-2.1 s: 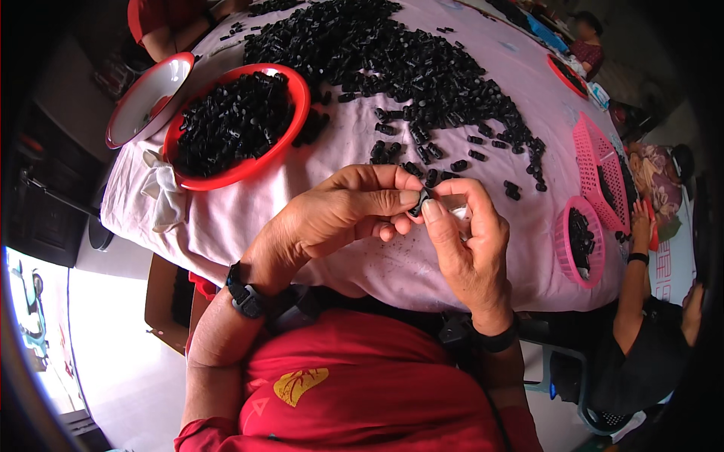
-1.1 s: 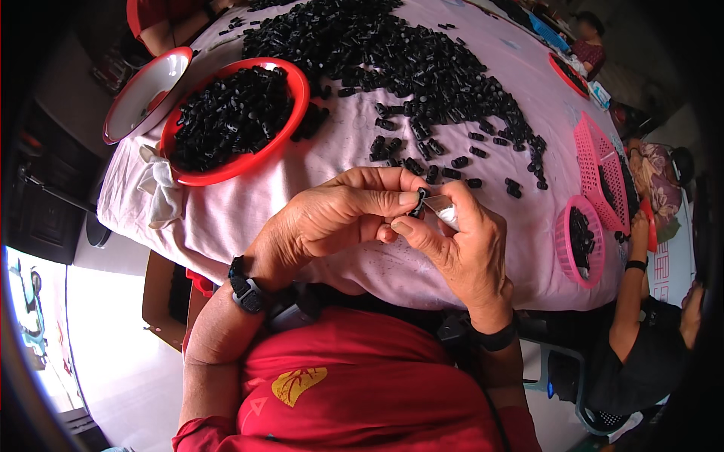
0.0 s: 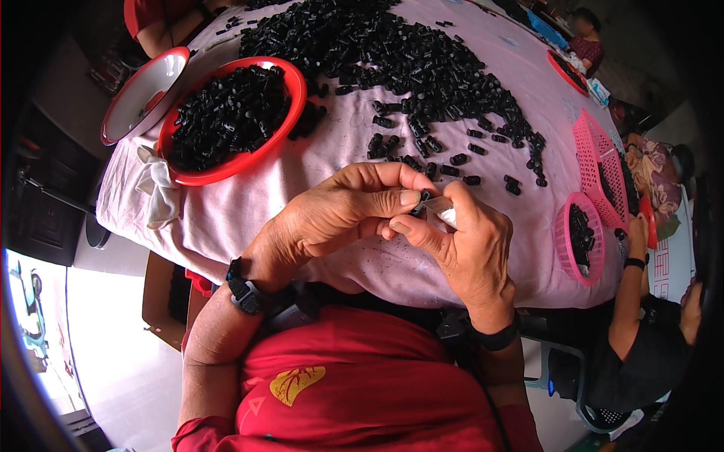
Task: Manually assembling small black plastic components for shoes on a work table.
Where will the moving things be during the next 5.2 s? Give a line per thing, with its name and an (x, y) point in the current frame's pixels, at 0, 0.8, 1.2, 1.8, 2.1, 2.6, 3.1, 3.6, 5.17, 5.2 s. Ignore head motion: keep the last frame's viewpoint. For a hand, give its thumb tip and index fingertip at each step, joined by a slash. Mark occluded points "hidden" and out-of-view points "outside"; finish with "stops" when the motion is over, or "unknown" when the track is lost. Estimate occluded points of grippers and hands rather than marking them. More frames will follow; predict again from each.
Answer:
small black plastic clip: (421, 202) (421, 203) (415, 203) (425, 184) (420, 189) (419, 199) (421, 198) (421, 199) (425, 197) (420, 205)
small blade with white wrapped grip: (443, 211) (442, 213) (464, 227) (466, 216) (465, 219) (447, 212) (447, 211) (444, 215) (464, 224) (468, 224)
right hand: (392, 226)/(441, 204) (390, 228)/(439, 215) (422, 216)/(438, 192) (431, 200)/(439, 187) (418, 209)/(442, 196) (395, 229)/(445, 206) (393, 227)/(449, 210) (393, 229)/(442, 214) (421, 206)/(434, 188) (422, 205)/(433, 186)

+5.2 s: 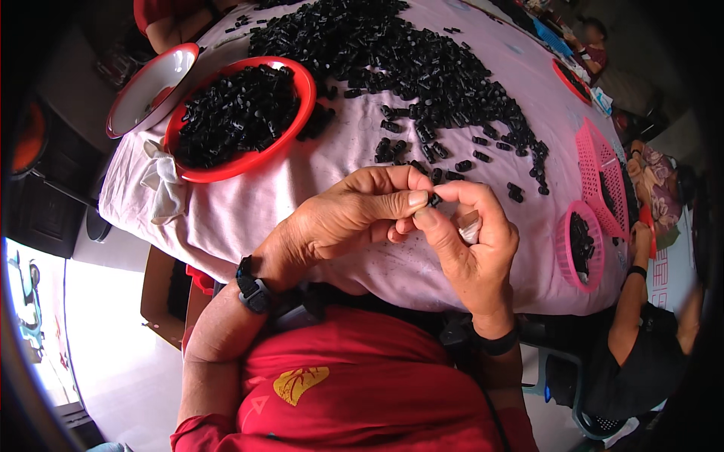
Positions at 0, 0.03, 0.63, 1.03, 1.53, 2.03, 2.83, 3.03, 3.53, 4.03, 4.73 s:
small black plastic clip: (432, 201) (427, 209) (423, 205) (334, 96) hidden hidden hidden hidden hidden hidden hidden
small blade with white wrapped grip: (469, 228) (473, 228) (483, 220) (479, 207) (463, 202) (459, 200) (450, 218) stops
small black plastic clip: hidden hidden hidden (379, 190) (379, 190) (409, 174) (425, 207) stops
left hand: (420, 194)/(433, 194) (421, 194)/(433, 194) (418, 191)/(430, 195) (316, 94)/(331, 91) (346, 146)/(349, 132) (402, 167)/(416, 167) (416, 196)/(438, 191) (420, 195)/(441, 192) stops
right hand: (429, 210)/(442, 192) (430, 209)/(441, 191) (449, 196)/(448, 186) (454, 200)/(458, 186) (465, 195)/(453, 196) (450, 198)/(448, 198) (401, 230)/(439, 211) (400, 230)/(441, 211) (399, 233)/(447, 217) stops

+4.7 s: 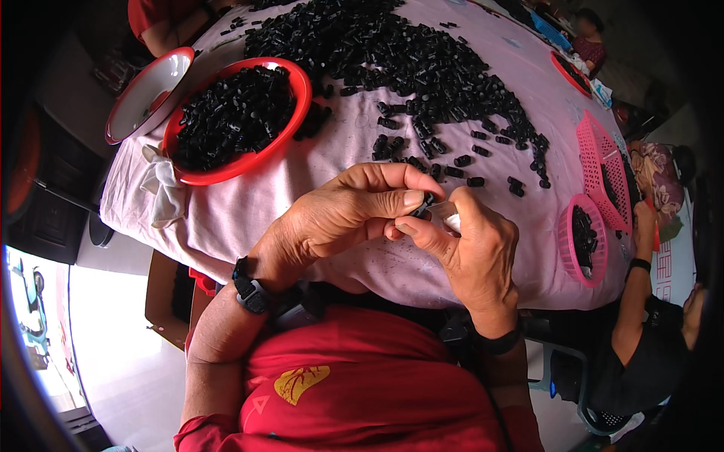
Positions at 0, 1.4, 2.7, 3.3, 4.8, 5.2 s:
small blade with white wrapped grip: (448, 217) (475, 226) (451, 214) (449, 215) (477, 218) (477, 220)
small black plastic clip: (423, 205) (432, 187) (425, 200) (425, 201) (423, 202) (422, 210)
right hand: (396, 231)/(449, 218) (433, 205)/(449, 194) (400, 225)/(445, 207) (400, 224)/(441, 213) (437, 199)/(438, 184) (436, 201)/(435, 186)

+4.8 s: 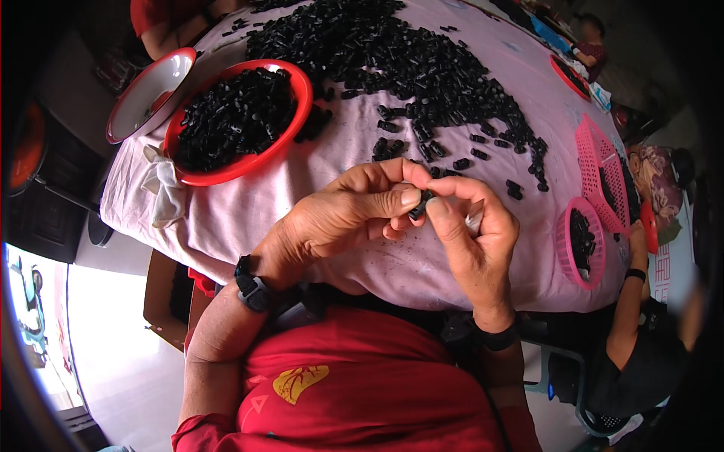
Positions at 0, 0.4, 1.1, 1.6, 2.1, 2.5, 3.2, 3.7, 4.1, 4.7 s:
small blade with white wrapped grip: (474, 220) (475, 222) (471, 224) (483, 225) (482, 221) (486, 219) (455, 219) (448, 216) (449, 217) (441, 219)
right hand: (435, 201)/(436, 187) (434, 203)/(433, 189) (435, 206)/(433, 194) (446, 203)/(445, 184) (440, 203)/(441, 188) (447, 199)/(442, 185) (401, 229)/(438, 209) (397, 228)/(439, 209) (397, 230)/(441, 216) (394, 230)/(439, 216)

